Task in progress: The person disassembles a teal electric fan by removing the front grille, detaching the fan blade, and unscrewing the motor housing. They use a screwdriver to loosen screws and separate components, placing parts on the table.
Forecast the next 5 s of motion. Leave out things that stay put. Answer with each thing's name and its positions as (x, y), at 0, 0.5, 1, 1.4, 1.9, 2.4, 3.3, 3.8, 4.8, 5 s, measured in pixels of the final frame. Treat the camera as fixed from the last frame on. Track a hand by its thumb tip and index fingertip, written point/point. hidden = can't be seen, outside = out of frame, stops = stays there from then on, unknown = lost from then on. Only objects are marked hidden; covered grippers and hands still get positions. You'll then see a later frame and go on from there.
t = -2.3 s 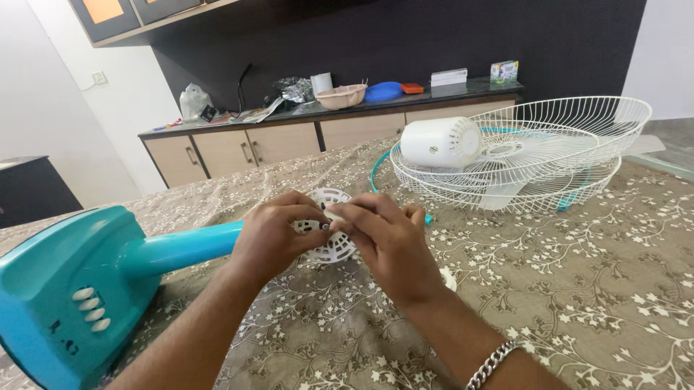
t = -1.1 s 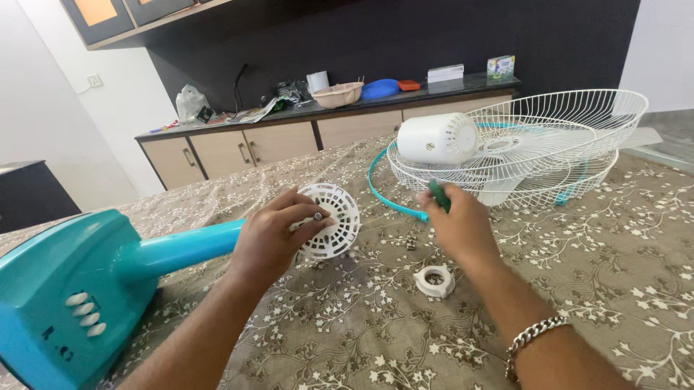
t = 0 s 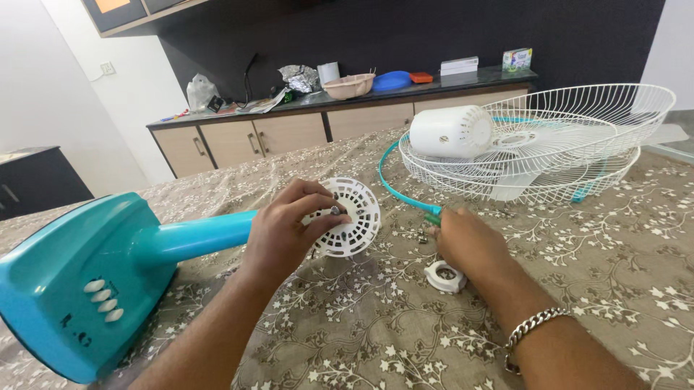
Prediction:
green-handled screwdriver: (434, 219) (438, 218) (437, 215) (436, 213) (403, 198) (352, 188) (341, 189) (344, 184) (339, 191) (342, 190)
left hand: (342, 222)/(331, 208) (342, 225)/(332, 213) (342, 230)/(333, 215) (343, 230)/(333, 216) (343, 230)/(329, 216) (343, 235)/(323, 220) (340, 228)/(316, 221) stops
right hand: (432, 229)/(447, 231) (425, 234)/(446, 240) (435, 226)/(448, 231) (434, 222)/(448, 225) (385, 207)/(390, 212) (340, 204)/(343, 206) (337, 202)/(345, 202) (340, 200)/(355, 204) (340, 207)/(344, 200) (336, 201)/(350, 203)

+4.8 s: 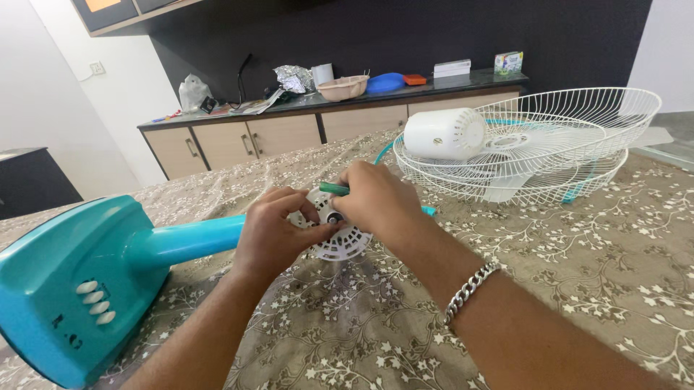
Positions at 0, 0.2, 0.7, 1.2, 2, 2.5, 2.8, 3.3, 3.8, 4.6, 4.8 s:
green-handled screwdriver: (335, 188) (338, 187) (359, 149) (371, 172) (362, 182) (358, 184) (354, 184) (334, 194) hidden hidden hidden
left hand: (336, 227)/(310, 222) (336, 227)/(310, 221) (338, 229)/(313, 212) (339, 231)/(318, 178) (343, 222)/(318, 187) (341, 223)/(317, 187) (341, 223)/(318, 188) (338, 219)/(315, 176) (339, 222)/(308, 188) (337, 222)/(307, 198) (334, 221)/(311, 190)
right hand: (336, 204)/(340, 197) (333, 199)/(347, 201) (350, 160)/(349, 172) (345, 179)/(348, 171) (350, 192)/(351, 185) (343, 196)/(346, 185) (341, 196)/(347, 185) (326, 196)/(319, 164) (313, 193)/(305, 169) (315, 208)/(293, 191) (320, 209)/(300, 181)

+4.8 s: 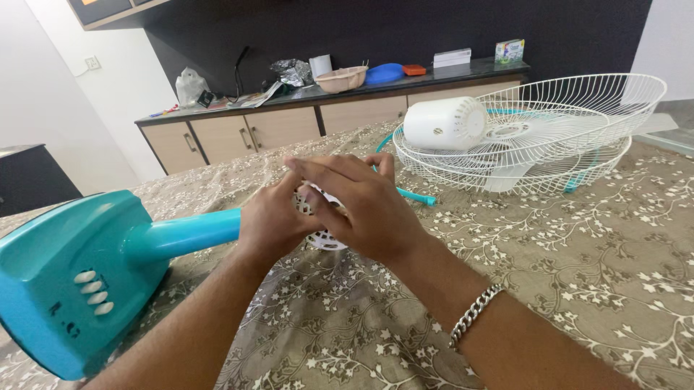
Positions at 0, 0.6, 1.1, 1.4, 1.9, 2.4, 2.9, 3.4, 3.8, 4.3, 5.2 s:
green-handled screwdriver: hidden (328, 177) (321, 179) (317, 180) (330, 176) (362, 157) (389, 141) (438, 207) (420, 220) (404, 218) (414, 196)
left hand: (330, 211)/(307, 180) (335, 216)/(307, 182) (334, 212)/(304, 181) (333, 214)/(307, 173) (336, 216)/(308, 184) (332, 214)/(307, 182) (337, 218)/(317, 175) stops
right hand: (314, 198)/(294, 170) (322, 190)/(305, 160) (313, 195)/(297, 172) (314, 193)/(302, 166) (328, 185)/(309, 153) (321, 193)/(296, 152) (370, 141)/(366, 146) (424, 212)/(435, 212) (408, 228)/(417, 227) (416, 231)/(425, 231) (407, 219)/(417, 218)

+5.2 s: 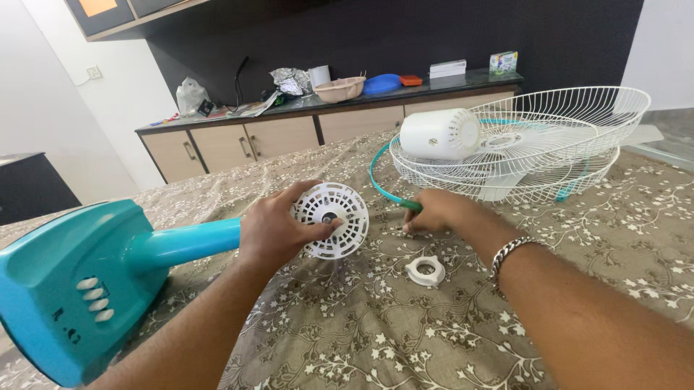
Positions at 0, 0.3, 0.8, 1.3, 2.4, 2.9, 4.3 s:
green-handled screwdriver: (411, 205) (394, 218) (401, 193) (395, 200) (349, 229) (345, 238) (372, 218)
right hand: (404, 228)/(414, 226) (403, 232)/(413, 232) (397, 205)/(396, 199) (359, 226)/(365, 221) (337, 241)/(344, 241) (333, 247)/(339, 236) (354, 212)/(351, 225)

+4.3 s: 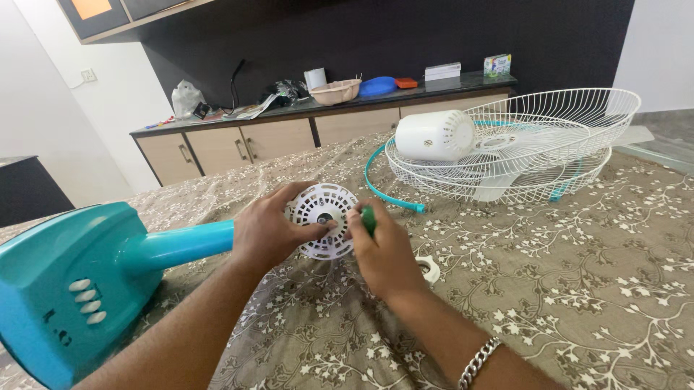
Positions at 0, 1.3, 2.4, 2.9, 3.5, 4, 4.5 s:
left hand: (334, 229)/(313, 185) (330, 224)/(308, 186) (322, 219)/(311, 184) (316, 223)/(310, 183) (316, 227)/(312, 187) (324, 226)/(312, 187) (318, 222)/(310, 186)
right hand: (349, 213)/(347, 226) (339, 228)/(353, 221) (315, 255)/(292, 226) (316, 267)/(289, 243) (326, 261)/(297, 241) (328, 255)/(304, 226) (319, 259)/(294, 232)

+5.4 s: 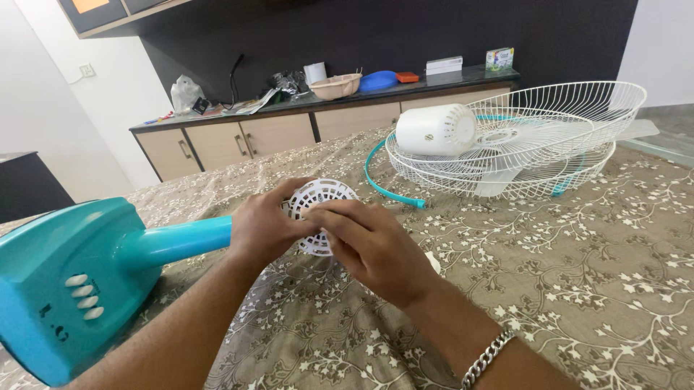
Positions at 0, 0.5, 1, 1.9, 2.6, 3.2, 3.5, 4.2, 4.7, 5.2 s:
green-handled screwdriver: hidden hidden hidden hidden hidden hidden (329, 231) (424, 203) (404, 214) (394, 208)
left hand: (319, 221)/(307, 183) (317, 222)/(309, 181) (318, 222)/(308, 182) (325, 225)/(309, 184) (323, 225)/(308, 183) (328, 224)/(309, 183) (330, 225)/(309, 182) stops
right hand: (324, 243)/(313, 218) (314, 252)/(291, 231) (309, 261)/(290, 234) (312, 259)/(296, 246) (314, 253)/(303, 241) (313, 258)/(301, 258) (309, 240)/(319, 224) (405, 221)/(420, 222) (403, 235)/(418, 229) (392, 203)/(396, 218)

